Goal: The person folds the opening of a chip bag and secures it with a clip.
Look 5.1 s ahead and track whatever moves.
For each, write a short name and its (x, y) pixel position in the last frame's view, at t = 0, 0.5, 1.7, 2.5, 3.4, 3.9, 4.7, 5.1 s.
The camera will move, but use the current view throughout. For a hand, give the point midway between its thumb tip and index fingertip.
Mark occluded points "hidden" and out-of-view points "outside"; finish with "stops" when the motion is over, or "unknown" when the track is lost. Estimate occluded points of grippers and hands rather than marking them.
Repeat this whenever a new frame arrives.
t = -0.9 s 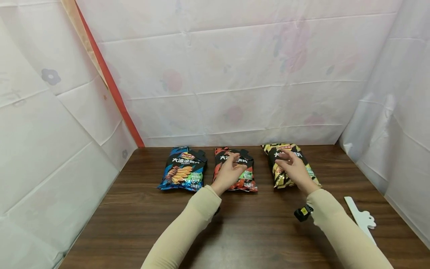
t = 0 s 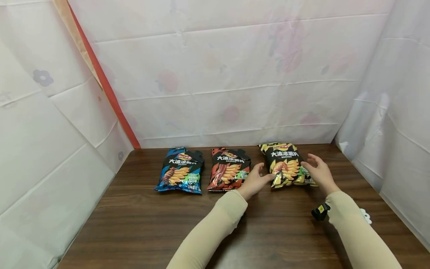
yellow and black chip bag: (286, 164) (286, 164) (286, 164) (289, 167) (292, 172) (292, 175) (289, 181) (286, 182)
left hand: (263, 168) (264, 169) (271, 174) (270, 176) (270, 181) (271, 184) (266, 191) (263, 191)
right hand: (301, 157) (301, 160) (300, 165) (302, 169) (307, 175) (306, 179) (303, 182) (299, 183)

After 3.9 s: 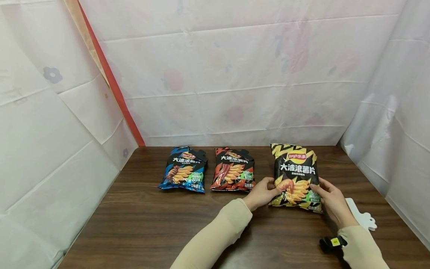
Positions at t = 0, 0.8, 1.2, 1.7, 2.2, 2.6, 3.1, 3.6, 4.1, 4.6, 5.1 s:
yellow and black chip bag: (296, 176) (292, 182) (290, 184) (284, 186) (277, 188) (270, 189) (261, 188) (253, 188) (250, 190) stops
left hand: (274, 185) (270, 192) (266, 192) (260, 189) (253, 186) (246, 186) (237, 186) (230, 186) (226, 188) (225, 190) unknown
right hand: (310, 180) (307, 184) (303, 185) (297, 187) (290, 190) (284, 189) (276, 187) (268, 187) (263, 186) (266, 174) (265, 170)

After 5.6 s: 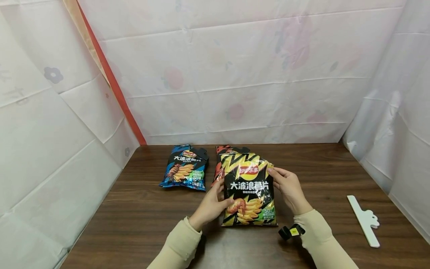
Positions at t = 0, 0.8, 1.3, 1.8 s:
left hand: (224, 188) (223, 184) (219, 174) (220, 154)

